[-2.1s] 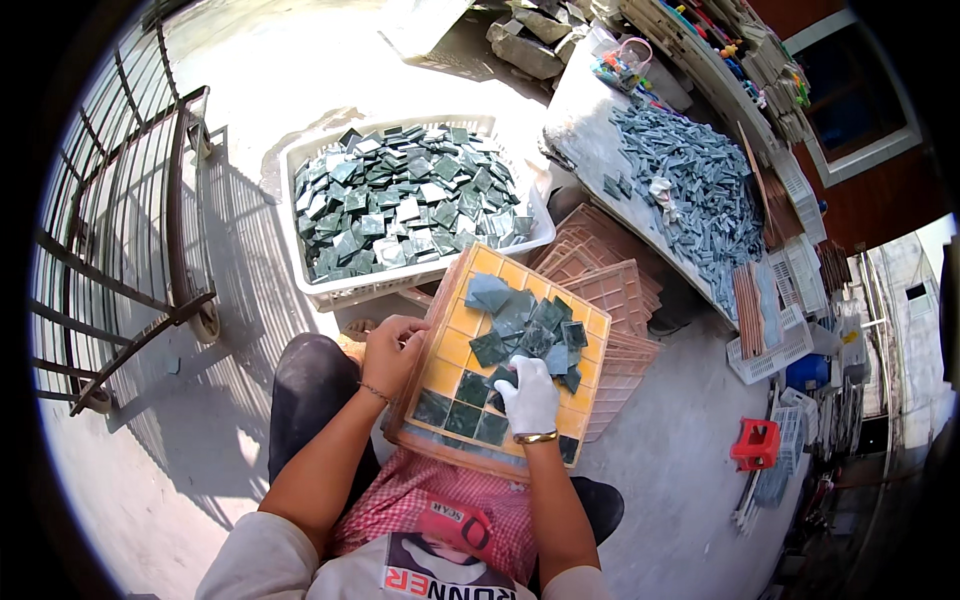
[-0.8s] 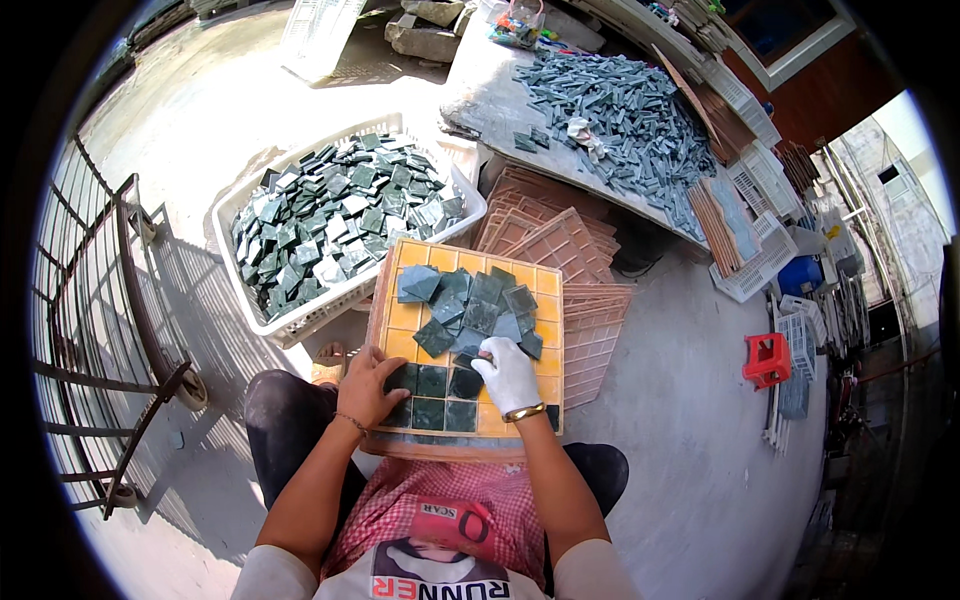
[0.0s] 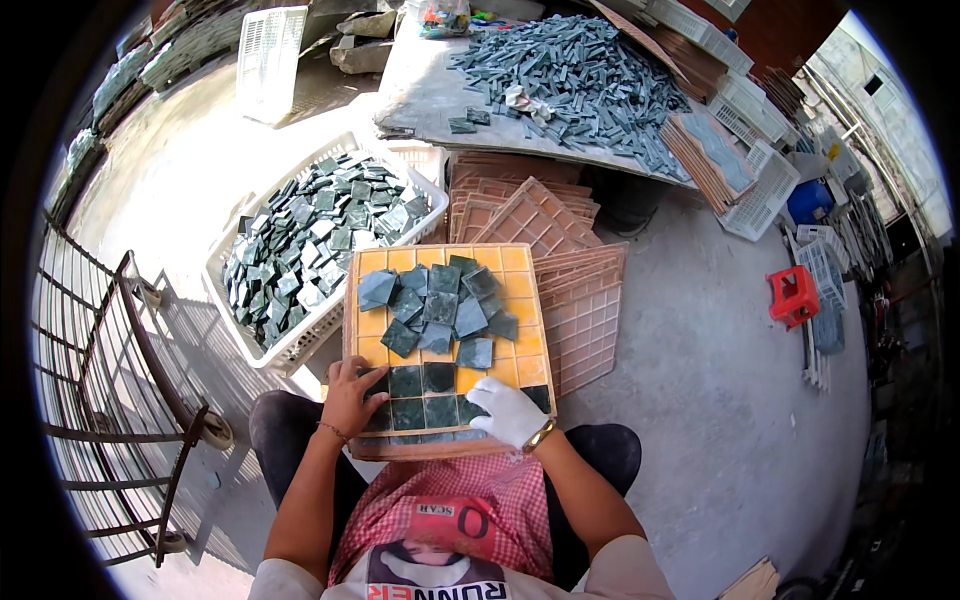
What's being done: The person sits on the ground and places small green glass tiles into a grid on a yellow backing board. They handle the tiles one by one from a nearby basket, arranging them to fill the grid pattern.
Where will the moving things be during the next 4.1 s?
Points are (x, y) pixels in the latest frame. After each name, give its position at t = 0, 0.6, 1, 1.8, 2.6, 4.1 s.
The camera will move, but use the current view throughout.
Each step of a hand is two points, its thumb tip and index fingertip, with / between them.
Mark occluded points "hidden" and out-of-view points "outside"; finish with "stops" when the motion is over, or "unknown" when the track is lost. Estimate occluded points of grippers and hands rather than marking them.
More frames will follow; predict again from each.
blue-green square tile: (474, 352) (486, 360) (476, 363) (503, 402) stops
grey-green square tile: (437, 339) (435, 337) (432, 340) (433, 371) hidden hidden
left hand: (381, 398)/(385, 369) (468, 380)/(472, 346) (464, 363)/(469, 352) (424, 377)/(422, 400) (410, 382)/(409, 401) (453, 388)/(448, 365)
right hand: (475, 418)/(472, 393) (492, 373)/(492, 349) (493, 367)/(492, 359) (506, 390)/(503, 385) (503, 355)/(502, 346) (514, 350)/(516, 342)

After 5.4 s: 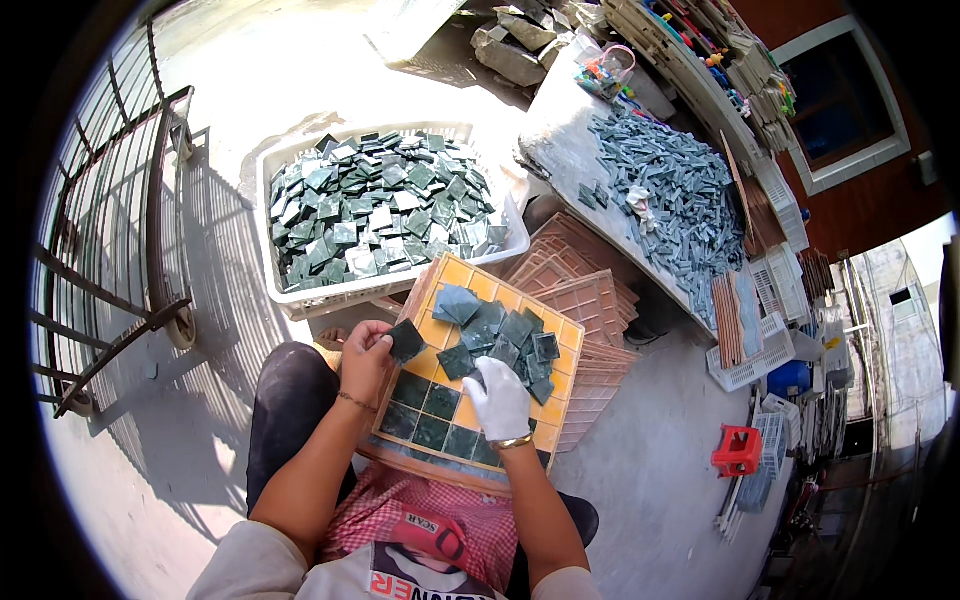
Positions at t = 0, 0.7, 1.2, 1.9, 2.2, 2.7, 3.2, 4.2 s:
dark green square tile: (458, 361) (476, 413) hidden hidden hidden hidden hidden hidden
grey-green square tile: (405, 340) (398, 337) (471, 426) (485, 449) stops
grey-green square tile: (540, 390) (540, 390) (540, 390) (538, 385) (562, 394) (540, 433) hidden hidden
mottled blue-grey square tile: hidden hidden (482, 372) (494, 350) (494, 349) (495, 347) (458, 382) (474, 404)
left hand: (390, 336)/(390, 326) (386, 334)/(385, 325) (452, 419)/(459, 411) (494, 400)/(508, 385) (489, 376)/(498, 367) (495, 369)/(499, 363) (447, 375)/(454, 374) (462, 396)/(469, 392)
right hand: (467, 381)/(480, 363) (490, 411)/(495, 399) (462, 432)/(478, 403) (518, 394)/(540, 369) (549, 392)/(550, 381) (527, 428)/(529, 420) (505, 379)/(536, 368) (535, 399)/(540, 391)

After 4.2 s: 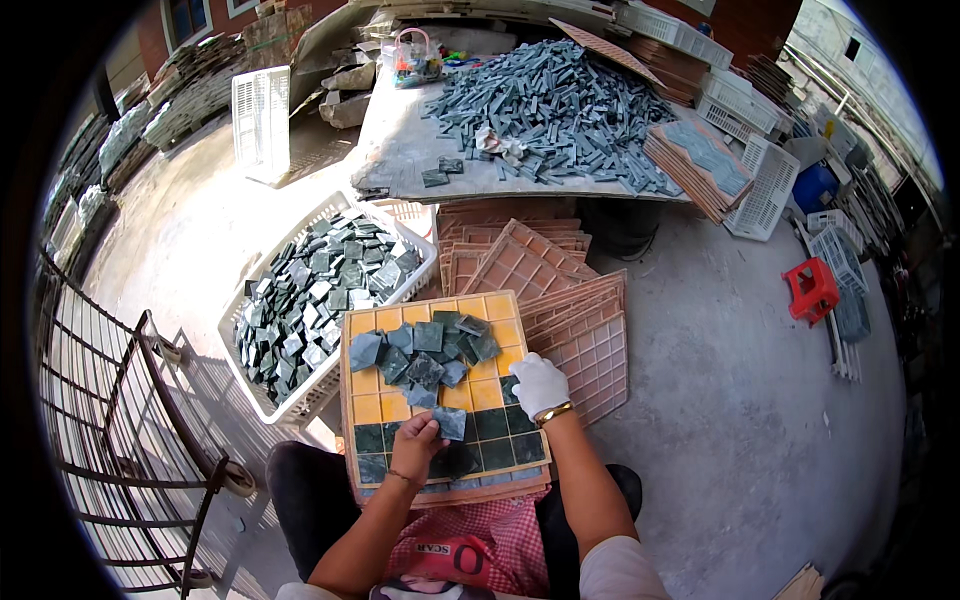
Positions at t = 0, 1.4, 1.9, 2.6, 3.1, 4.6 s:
mottled blue-grey square tile: (449, 423) (487, 396) hidden hidden hidden hidden
left hand: (434, 421)/(441, 414) (433, 415)/(434, 408) (437, 401)/(426, 361) (405, 400)/(406, 372) (431, 430)/(434, 412) (416, 394)/(405, 358)
right hand: (514, 385)/(516, 374) (496, 405)/(505, 387) (459, 380)/(465, 364) (468, 383)/(465, 379) (470, 399)/(462, 388) (513, 373)/(507, 358)

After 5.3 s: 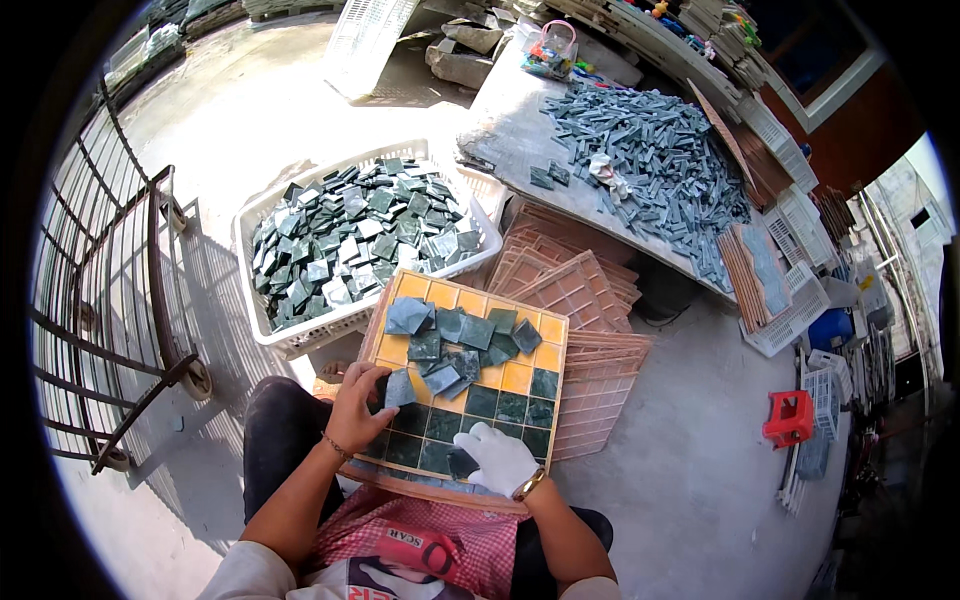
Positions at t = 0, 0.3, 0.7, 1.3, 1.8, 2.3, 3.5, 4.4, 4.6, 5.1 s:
grey-green square tile: (463, 462) (521, 380) (518, 377) (516, 378) (516, 378) (516, 378) (516, 378) hidden hidden hidden
mottled blue-grey square tile: hidden hidden hidden (447, 379) (473, 387) (458, 409) hidden hidden hidden hidden
left hand: (394, 412)/(389, 374) (398, 415)/(393, 376) (406, 422)/(405, 381) (380, 403)/(378, 363) (392, 399)/(391, 361) (400, 392)/(403, 368) (421, 408)/(418, 391) (424, 405)/(427, 371) stops
right hand: (474, 474)/(467, 440) (521, 398)/(533, 368) (519, 394)/(530, 368) (443, 399)/(461, 360) (489, 390)/(482, 391) (469, 401)/(467, 390) (434, 381)/(450, 345) (480, 392)/(495, 357) (506, 399)/(526, 373) (487, 385)/(491, 370)

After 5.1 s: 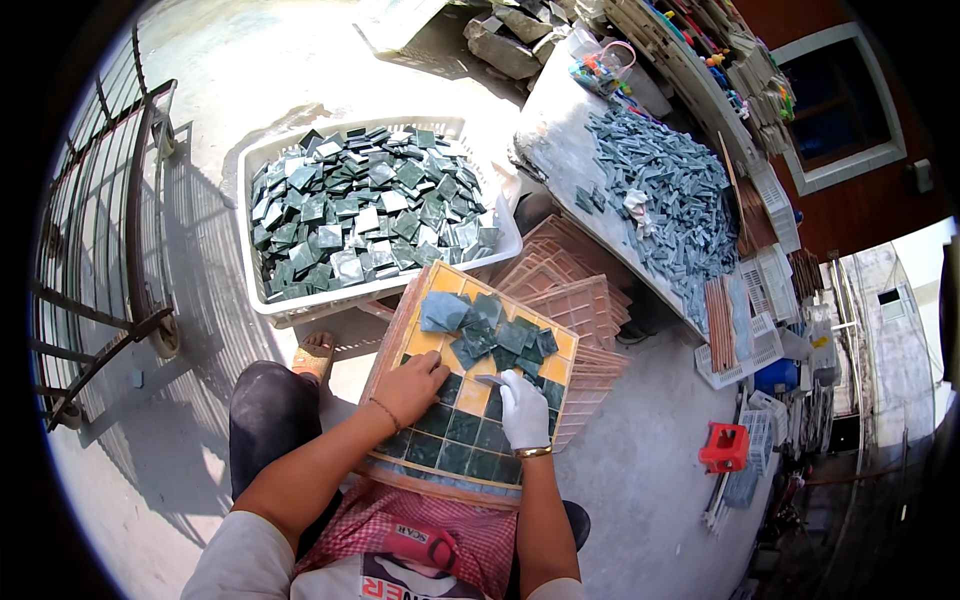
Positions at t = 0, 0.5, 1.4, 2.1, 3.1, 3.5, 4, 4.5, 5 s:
light blue square tile: (444, 312) (444, 312) (509, 343) (467, 425) stops
blue-green square tile: (490, 381) (474, 397) hidden hidden hidden hidden hidden hidden hidden
dark green square tile: hidden hidden hidden hidden (413, 301) (422, 307) (452, 300) (445, 314) (437, 308)
left hand: (435, 400)/(446, 371) (412, 356)/(422, 327) (424, 327)/(422, 306) (425, 340)/(423, 318) (401, 296)/(406, 281) (408, 307)/(419, 286) (417, 301)/(411, 283) (431, 321)/(441, 296) (450, 343)/(453, 314)
right hand: (499, 389)/(504, 374) (481, 403)/(481, 386) (496, 359)/(516, 326) (469, 403)/(499, 374) (441, 342)/(442, 321) (443, 350)/(441, 327) (457, 308)/(461, 290) (453, 316)/(455, 301) (488, 354)/(502, 331)

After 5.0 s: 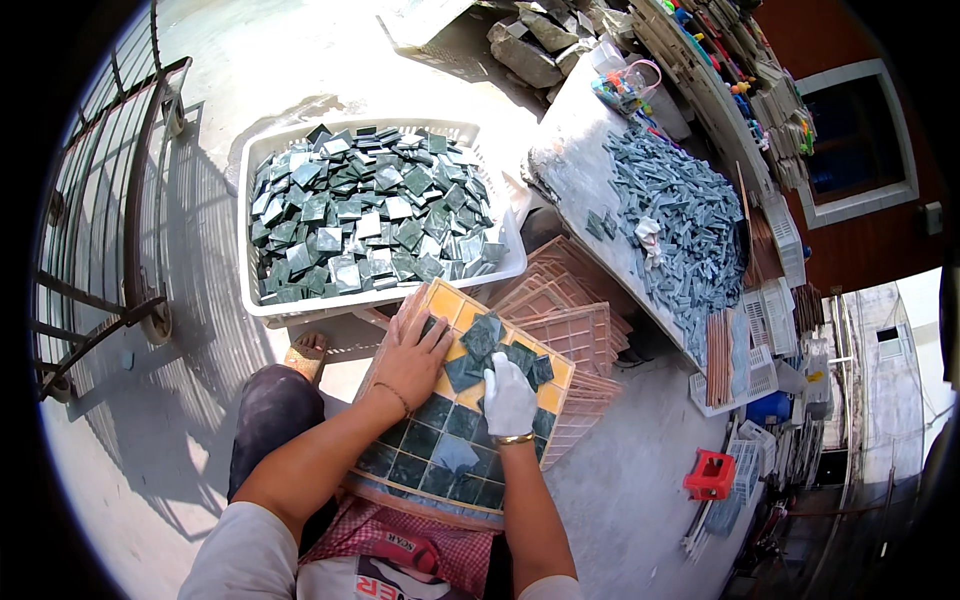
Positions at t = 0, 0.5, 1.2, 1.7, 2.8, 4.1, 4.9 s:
left hand: (442, 364)/(448, 334) (459, 395)/(451, 366) (436, 367)/(427, 331) (433, 368)/(426, 331) (465, 406)/(476, 375) (465, 408)/(477, 380) (463, 410)/(476, 393)
right hand: (480, 377)/(497, 355) (481, 386)/(491, 348) (458, 373)/(487, 360) (460, 394)/(485, 360) (482, 425)/(510, 398) (500, 396)/(499, 364) (492, 420)/(504, 395)

